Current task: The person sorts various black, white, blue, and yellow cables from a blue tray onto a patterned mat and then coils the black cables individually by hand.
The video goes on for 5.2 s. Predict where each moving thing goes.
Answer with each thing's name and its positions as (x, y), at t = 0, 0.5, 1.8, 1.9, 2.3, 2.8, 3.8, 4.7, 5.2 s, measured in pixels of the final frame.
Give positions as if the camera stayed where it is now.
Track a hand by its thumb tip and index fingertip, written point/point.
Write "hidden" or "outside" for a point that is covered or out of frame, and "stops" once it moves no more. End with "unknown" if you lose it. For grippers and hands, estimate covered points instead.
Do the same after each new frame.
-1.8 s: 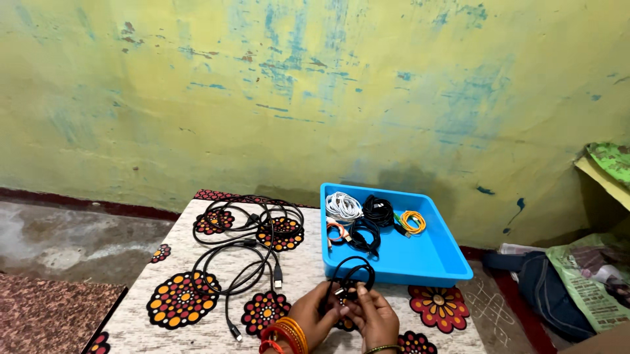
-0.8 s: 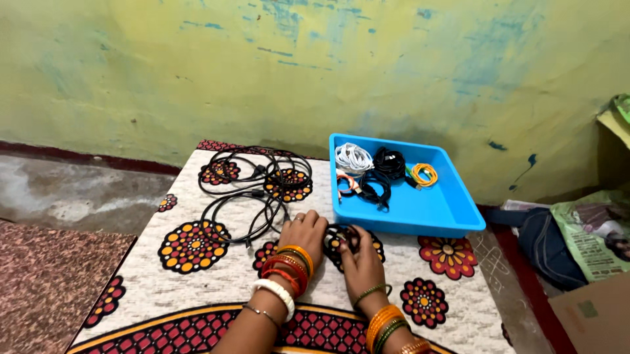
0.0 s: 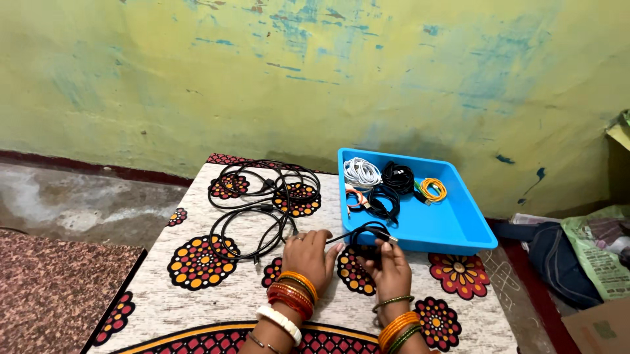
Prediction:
black cable: (368, 239) (353, 239) (339, 247) (340, 246) (368, 243) (383, 231) (327, 228) (309, 237) (329, 250)
left hand: (341, 244)/(330, 238) (337, 240)/(340, 242) (338, 251)/(340, 235) (337, 252)/(340, 237) (344, 242)/(322, 223) (323, 240)/(317, 223) (297, 203)/(307, 214) (277, 218)/(287, 227) (311, 227)/(315, 238)
right hand: (386, 245)/(375, 242) (354, 251)/(350, 248) (342, 254)/(342, 226) (342, 254)/(344, 232) (392, 245)/(388, 237) (401, 243)/(389, 243) (365, 254)/(379, 243) (392, 241)/(378, 241) (377, 244)/(369, 237)

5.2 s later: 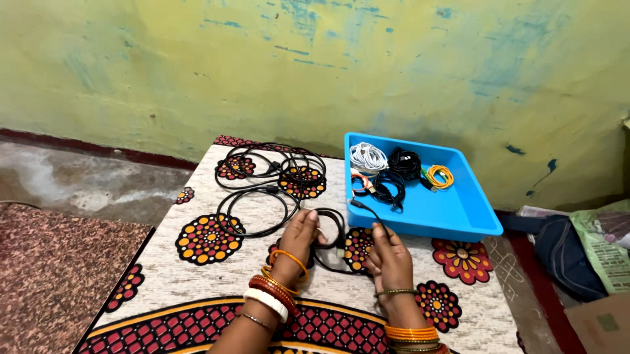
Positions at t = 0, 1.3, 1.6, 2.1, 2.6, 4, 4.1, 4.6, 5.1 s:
black cable: (332, 236) (321, 229) (332, 235) (342, 240) (352, 246) (324, 237) (329, 244) (334, 248) (355, 226)
left hand: (314, 213)/(318, 224) (297, 210)/(306, 222) (312, 215)/(316, 224) (332, 221)/(339, 229) (342, 236)/(350, 245) (306, 210)/(305, 217) (317, 217)/(315, 224) (331, 227)/(328, 227) (332, 231)/(341, 221)
right hand: (379, 232)/(371, 225) (390, 234)/(381, 231) (354, 241)/(351, 237) (350, 242)/(358, 238) (349, 245)/(354, 233) (419, 233)/(416, 228) (391, 231)/(389, 223) (347, 250)/(335, 253) (371, 236)/(359, 237)

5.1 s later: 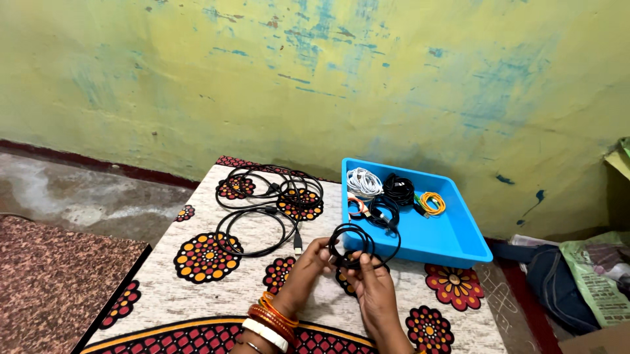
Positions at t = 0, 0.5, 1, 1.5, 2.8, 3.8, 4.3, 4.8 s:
black cable: (352, 247) (330, 251) (325, 253) (337, 262) (353, 268) (343, 280) (339, 281) (340, 274)
left hand: (330, 251)/(339, 242) (314, 238)/(317, 244) (312, 236)/(310, 240) (330, 246)/(333, 244) (350, 271)/(353, 261) (348, 263)/(341, 268) (344, 259)/(339, 266) (343, 267)/(340, 263)
right hand: (368, 257)/(356, 258) (334, 266)/(328, 260) (376, 256)/(365, 253) (345, 265)/(351, 283) (379, 262)/(376, 256) (372, 260)/(370, 246) (351, 269)/(348, 259) (346, 274)/(348, 257)

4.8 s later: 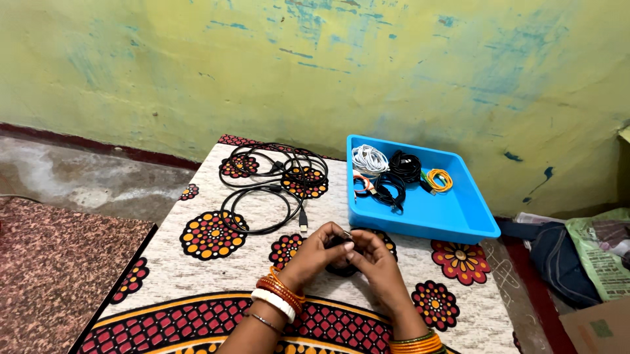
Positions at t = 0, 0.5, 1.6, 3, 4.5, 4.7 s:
black cable: (345, 252) (346, 245) (347, 242) (397, 234) (422, 190) (422, 194)
left hand: (348, 244)/(345, 240) (348, 245)/(349, 235) (337, 237)/(339, 223) (351, 208)/(341, 198) (354, 206)/(345, 200) (347, 210)/(341, 199)
right hand: (351, 251)/(353, 235) (356, 248)/(353, 238) (352, 247)/(352, 239) (413, 238)/(415, 236) (406, 195)/(408, 189) (379, 205)/(383, 207)

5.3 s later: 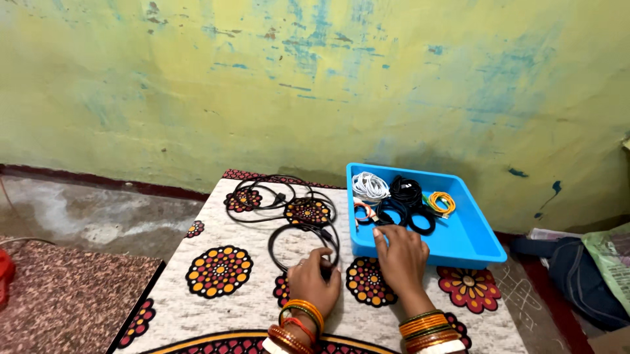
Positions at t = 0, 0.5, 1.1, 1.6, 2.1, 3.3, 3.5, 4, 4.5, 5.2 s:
black USB cable: (303, 246) (307, 242) (308, 235) (306, 233) (308, 233) (353, 252) (354, 252) (314, 249) (337, 257) (343, 258)
left hand: (337, 271)/(328, 254) (297, 244)/(291, 237) (284, 231)/(291, 214) (269, 221)/(274, 205) (323, 260)/(334, 238) (355, 277)/(356, 262) (353, 267)/(352, 268) (306, 237)/(310, 242) (337, 255)/(335, 253) (336, 256)/(344, 256)
right hand: (375, 234)/(378, 231) (320, 293)/(322, 269) (362, 280)/(369, 269) (398, 277)/(402, 274) (367, 277)/(367, 270) (372, 266)/(373, 270) (358, 272)/(364, 274) (356, 276)/(362, 260) (389, 268)/(379, 256) (377, 263)/(379, 256)

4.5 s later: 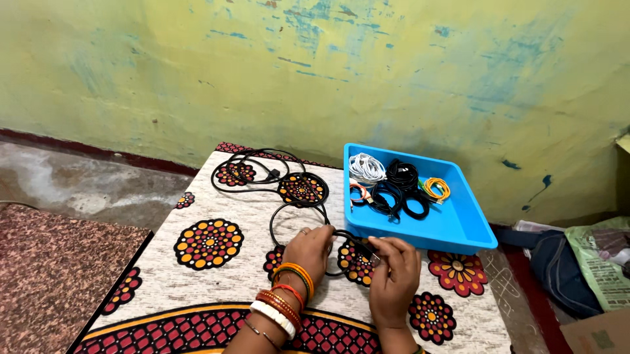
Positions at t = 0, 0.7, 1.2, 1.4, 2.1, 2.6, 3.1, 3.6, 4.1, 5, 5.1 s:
black USB cable: (333, 238) (339, 240) (340, 241) (339, 241) (359, 236) (408, 237) (364, 234) (354, 239) (366, 241) (329, 241) (332, 245)
left hand: (332, 237)/(330, 234) (331, 238)/(338, 238) (339, 241)/(337, 244) (341, 242)/(335, 244) (335, 248)/(326, 236) (283, 229)/(286, 215) (253, 209)/(246, 188) (322, 233)/(323, 210) (334, 253)/(339, 235) (318, 231)/(322, 244) (322, 234)/(325, 248)
right hand: (384, 251)/(375, 239) (372, 246)/(374, 239) (367, 250)/(368, 243) (354, 255)/(352, 235) (399, 243)/(405, 235) (448, 259)/(439, 254) (401, 244)/(391, 242) (389, 244)/(376, 243) (403, 246)/(387, 244) (351, 256)/(344, 247) (358, 252)/(343, 245)

